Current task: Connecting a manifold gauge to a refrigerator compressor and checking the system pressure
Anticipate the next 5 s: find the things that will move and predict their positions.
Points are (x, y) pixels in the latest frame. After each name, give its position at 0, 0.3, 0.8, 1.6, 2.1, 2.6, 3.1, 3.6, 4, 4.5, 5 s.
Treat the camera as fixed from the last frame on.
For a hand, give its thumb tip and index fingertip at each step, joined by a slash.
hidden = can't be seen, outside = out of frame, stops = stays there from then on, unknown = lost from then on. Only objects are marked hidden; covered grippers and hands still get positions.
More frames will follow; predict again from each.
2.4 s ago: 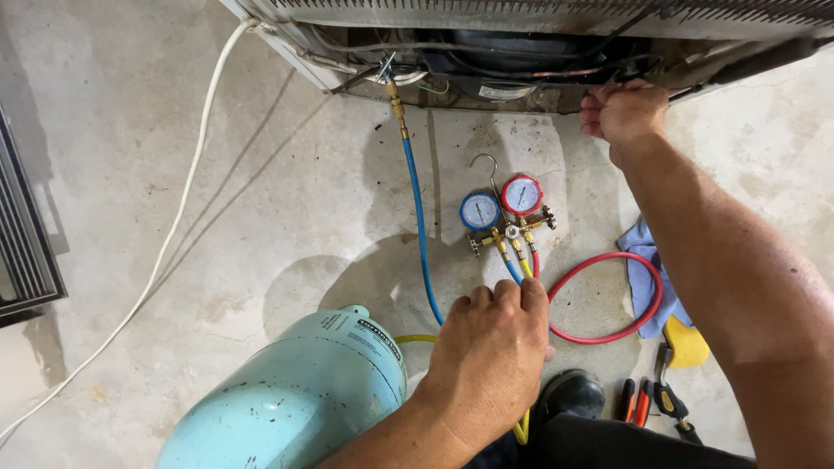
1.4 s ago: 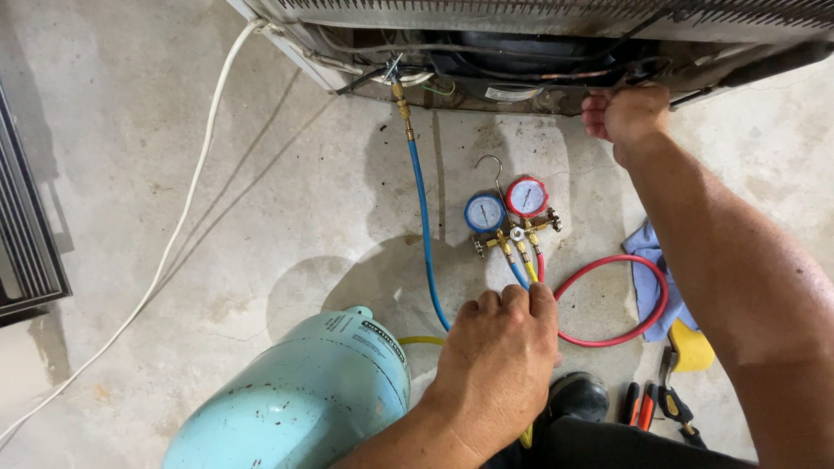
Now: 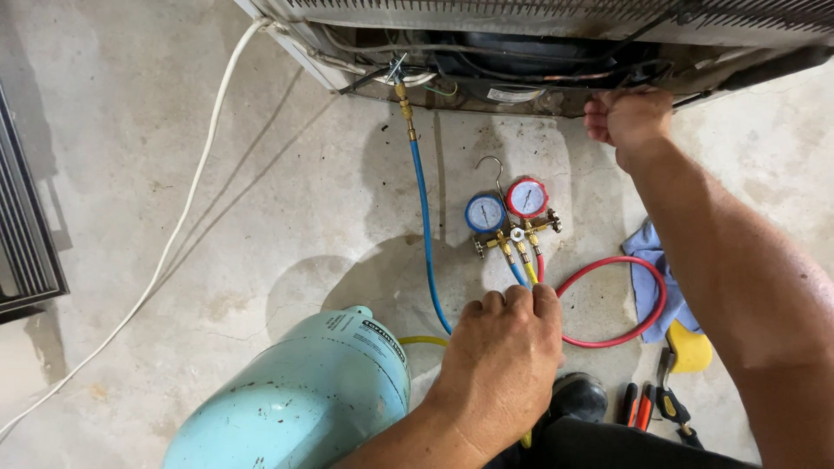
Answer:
left hand: (548, 341)/(536, 295) (558, 347)/(539, 285) (591, 320)/(548, 258) (553, 289)/(548, 271) (562, 303)/(561, 285) (602, 339)/(569, 326) (591, 332)/(561, 324) (596, 336)/(564, 321) (592, 337)/(560, 322) (599, 336)/(566, 322) (596, 331)/(557, 320)
right hand: (603, 96)/(593, 101) (559, 125)/(557, 150) (393, 149)/(372, 104) (361, 98)/(342, 67) (366, 113)/(338, 84) (439, 145)/(427, 92) (471, 120)/(462, 68) (471, 123)/(462, 73) (470, 124)/(461, 78) (473, 124)/(461, 79) (500, 124)/(488, 92)

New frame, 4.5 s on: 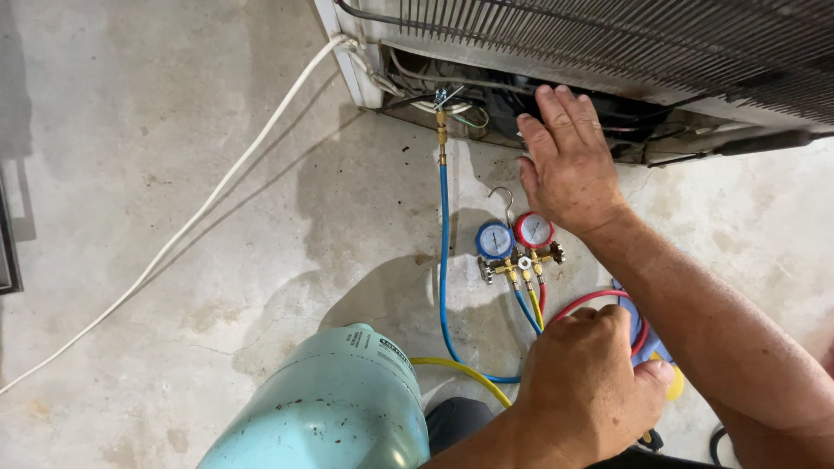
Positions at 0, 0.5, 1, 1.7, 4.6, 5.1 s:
right hand: (524, 160)/(523, 118) (558, 164)/(555, 135) (614, 156)/(607, 137) (622, 163)/(611, 139) unknown

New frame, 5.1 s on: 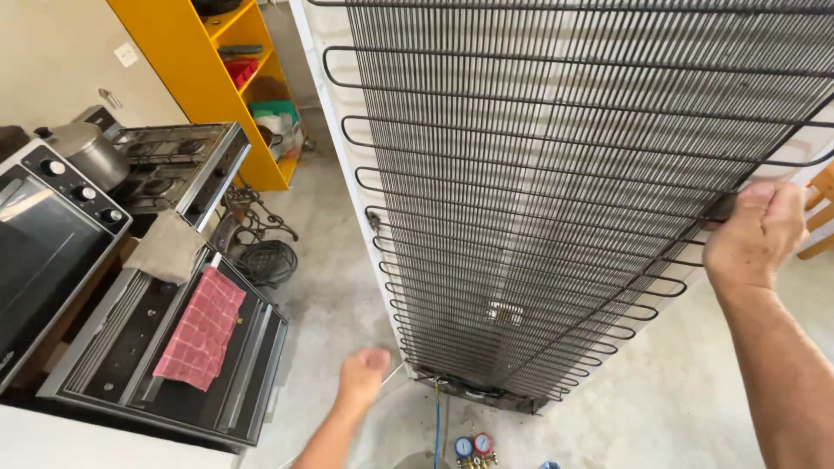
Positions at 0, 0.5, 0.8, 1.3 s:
left hand: (384, 354)/(385, 358) (348, 102)/(354, 107) (346, 97)/(352, 108) (342, 98)/(351, 107)
right hand: (766, 181)/(749, 200) (761, 187)/(745, 199) (753, 182)/(735, 201) outside/(821, 129)

